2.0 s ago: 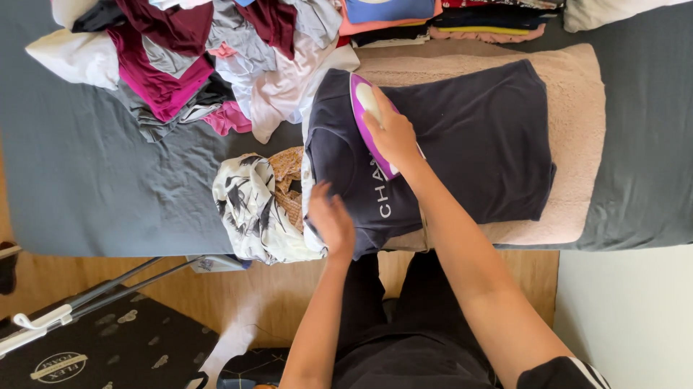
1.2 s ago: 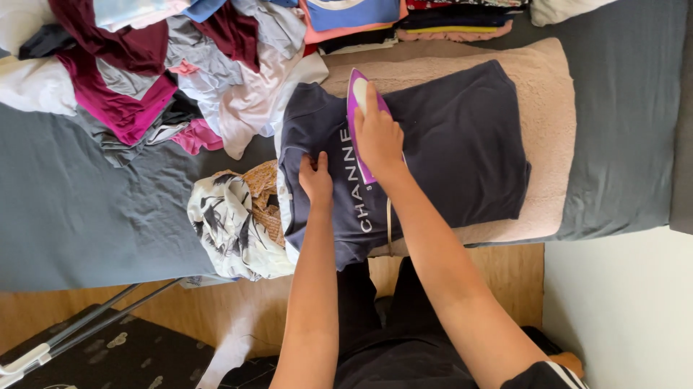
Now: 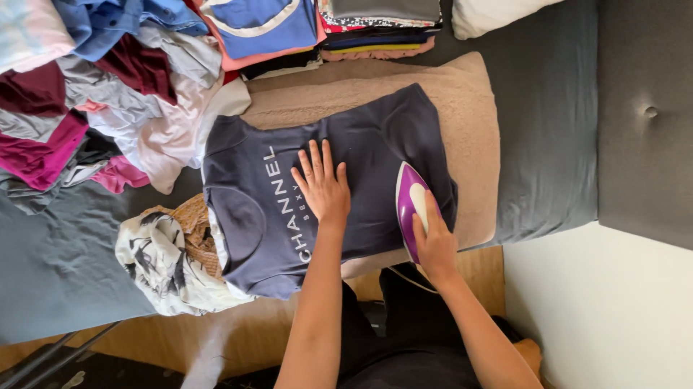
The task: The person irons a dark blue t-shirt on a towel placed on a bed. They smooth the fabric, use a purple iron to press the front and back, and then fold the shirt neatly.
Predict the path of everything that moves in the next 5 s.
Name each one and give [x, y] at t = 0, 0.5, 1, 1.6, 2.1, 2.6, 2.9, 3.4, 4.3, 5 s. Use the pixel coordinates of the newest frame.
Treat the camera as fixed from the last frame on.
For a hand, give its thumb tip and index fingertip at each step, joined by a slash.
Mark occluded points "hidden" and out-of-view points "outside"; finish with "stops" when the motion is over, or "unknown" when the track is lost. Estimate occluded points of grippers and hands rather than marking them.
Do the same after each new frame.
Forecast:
dark blue t-shirt: [352, 184] [352, 184] [352, 184] [351, 266] [349, 323] [392, 333] [392, 260] [315, 178] [339, 174] [339, 174]
purple and white iron: [415, 211] [409, 119] [496, 170] [487, 193] outside outside outside outside [493, 201] [427, 220]
left hand: [344, 164]/[325, 142] [343, 163]/[326, 141] [358, 134]/[340, 127] [350, 242]/[344, 233] [407, 361]/[402, 344] outside outside [160, 357]/[180, 345] [318, 255]/[305, 253] [356, 182]/[340, 160]
right hand: [414, 216]/[425, 189] [396, 102]/[408, 75] [487, 156]/[502, 132] [470, 162]/[478, 130] [388, 336]/[404, 313] outside [615, 281]/[613, 262] [521, 253]/[501, 246] [474, 178]/[500, 155] [408, 225]/[419, 199]

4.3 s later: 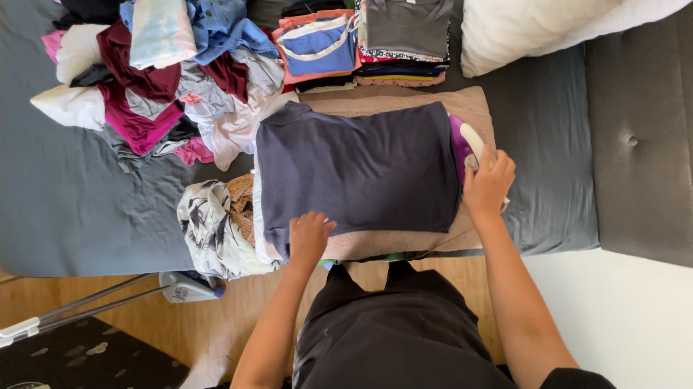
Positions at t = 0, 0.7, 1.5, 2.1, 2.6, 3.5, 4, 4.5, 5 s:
purple and white iron: [468, 151] [421, 178] [439, 172] [343, 172] [319, 193] [298, 173] [362, 174] [355, 120] [404, 168]
left hand: [336, 225]/[325, 222] [372, 173]/[362, 154] [352, 181]/[338, 163] [277, 236]/[270, 246] [262, 238]/[261, 241] [269, 198]/[259, 198] [273, 197]/[266, 203] [341, 156]/[334, 137] [343, 155]/[328, 136]
right hand: [467, 170]/[485, 147] [412, 205]/[422, 185] [445, 201]/[441, 175] [341, 197]/[330, 181] [326, 219]/[310, 205] [294, 185]/[292, 165] [366, 183]/[377, 163] [358, 109]/[370, 100] [407, 177]/[419, 162]

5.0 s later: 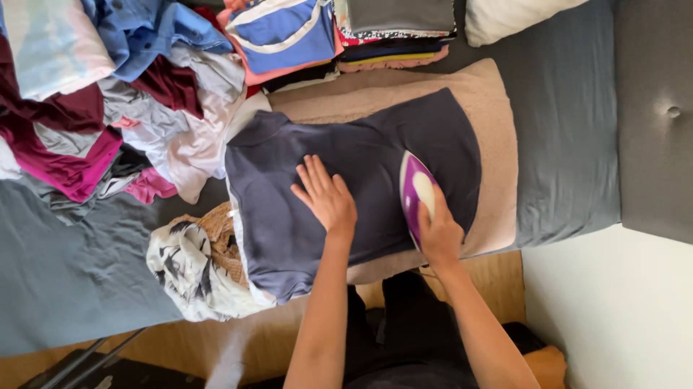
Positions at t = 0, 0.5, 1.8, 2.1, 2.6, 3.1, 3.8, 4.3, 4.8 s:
dark blue t-shirt: [357, 189] [357, 189] [385, 235] [360, 264] [459, 344] [440, 334] [358, 297] [355, 235] [341, 250]
purple and white iron: [419, 200] [410, 124] [490, 161] [508, 179] [508, 179] [508, 179] [508, 179] [482, 167] [472, 171]
left hand: [337, 177]/[317, 157] [369, 162]/[356, 140] [392, 263]/[387, 254] [419, 320]/[413, 313] outside outside [216, 296]/[180, 293] [325, 173]/[295, 174] [300, 213]/[288, 212]
right hand: [421, 204]/[435, 184] [407, 108]/[413, 84] [476, 169]/[505, 123] [403, 318]/[405, 283] outside [680, 384]/[692, 371] [548, 276]/[549, 271] [482, 180]/[510, 152] [319, 214]/[304, 170]

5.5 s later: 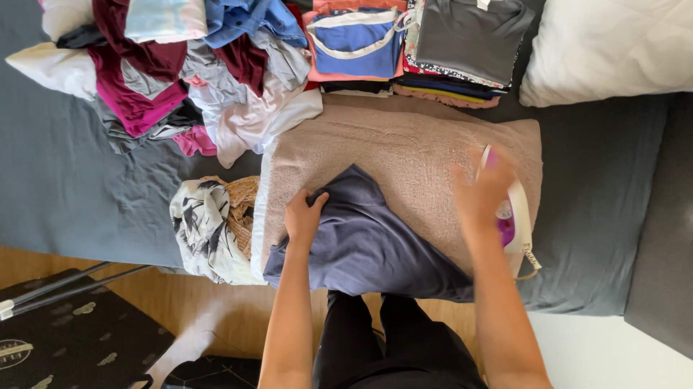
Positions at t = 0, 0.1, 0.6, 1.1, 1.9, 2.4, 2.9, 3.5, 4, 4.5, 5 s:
dark blue t-shirt: [357, 243] [362, 243] [351, 245] [353, 242] [369, 245] [394, 293] [436, 345] outside outside outside outside
purple and white iron: [507, 211] [497, 197] [380, 192] [403, 197] [468, 217] outside stops
left hand: [327, 196]/[315, 203] [323, 196]/[316, 201] [316, 202]/[312, 198] [305, 197]/[303, 199] [331, 200]/[309, 197] [397, 253]/[392, 241] [344, 299]/[333, 279] outside [360, 375]/[352, 370] outside outside
right hand: [446, 167]/[469, 151] [486, 182]/[524, 169] [358, 212]/[359, 187] [388, 213]/[390, 187] [441, 214]/[457, 191] [376, 258]/[383, 238] [541, 348]/[527, 343] outside outside outside outside/[463, 377]

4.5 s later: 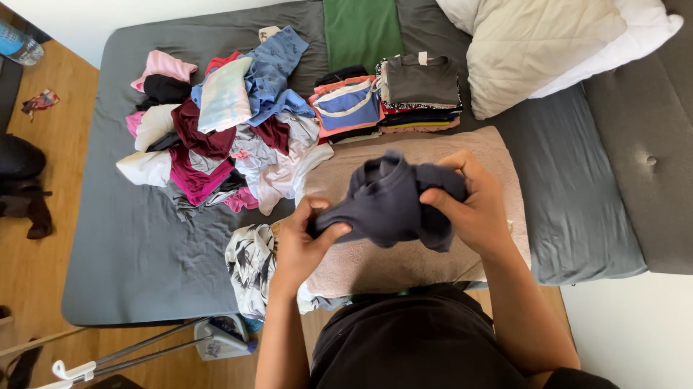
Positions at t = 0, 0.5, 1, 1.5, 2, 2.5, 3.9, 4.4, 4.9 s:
dark blue t-shirt: [392, 203] [367, 214] [362, 198] [355, 232] [384, 230] [371, 232] [363, 239] [365, 238] [378, 221]
purple and white iron: [470, 171] [470, 171] [470, 171] [470, 171] [470, 171] [457, 184] [419, 205] [446, 195] [471, 188]
left hand: [352, 226]/[336, 214] [302, 211]/[300, 210] [291, 208]/[294, 211] [333, 230]/[328, 217] [317, 265]/[309, 251] [349, 203]/[345, 201] [317, 213]/[317, 212] [321, 209]/[316, 210] [373, 189]/[363, 194]
right hand: [415, 193]/[430, 176] [413, 228]/[414, 183] [411, 218]/[409, 187] [385, 230]/[384, 226] [444, 234]/[441, 222] [427, 195]/[435, 176] [411, 212]/[412, 195] [433, 197]/[439, 180] [450, 192]/[466, 162]

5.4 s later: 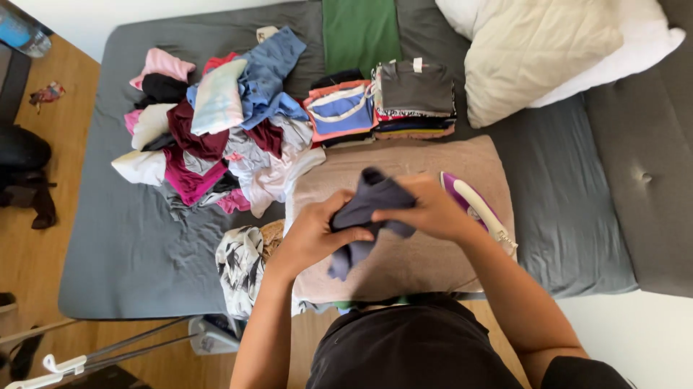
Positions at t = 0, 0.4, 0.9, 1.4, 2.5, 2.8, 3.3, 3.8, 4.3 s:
dark blue t-shirt: [366, 214] [444, 185] [362, 281] [377, 232] [382, 227] [384, 233] [359, 194] [359, 194] [365, 206]
left hand: [370, 237]/[360, 207] [326, 220]/[318, 210] [234, 293]/[235, 270] [290, 205]/[290, 206] [332, 215]/[324, 206] [326, 219]/[320, 216] [333, 200]/[318, 175] [324, 236]/[331, 221] [291, 265]/[305, 261]
right hand: [379, 222]/[382, 210] [514, 149]/[520, 139] [513, 270]/[519, 261] [443, 180]/[457, 171] [435, 178]/[429, 174] [432, 198]/[431, 187] [393, 175]/[393, 155] [430, 228]/[416, 216] [454, 241]/[441, 233]

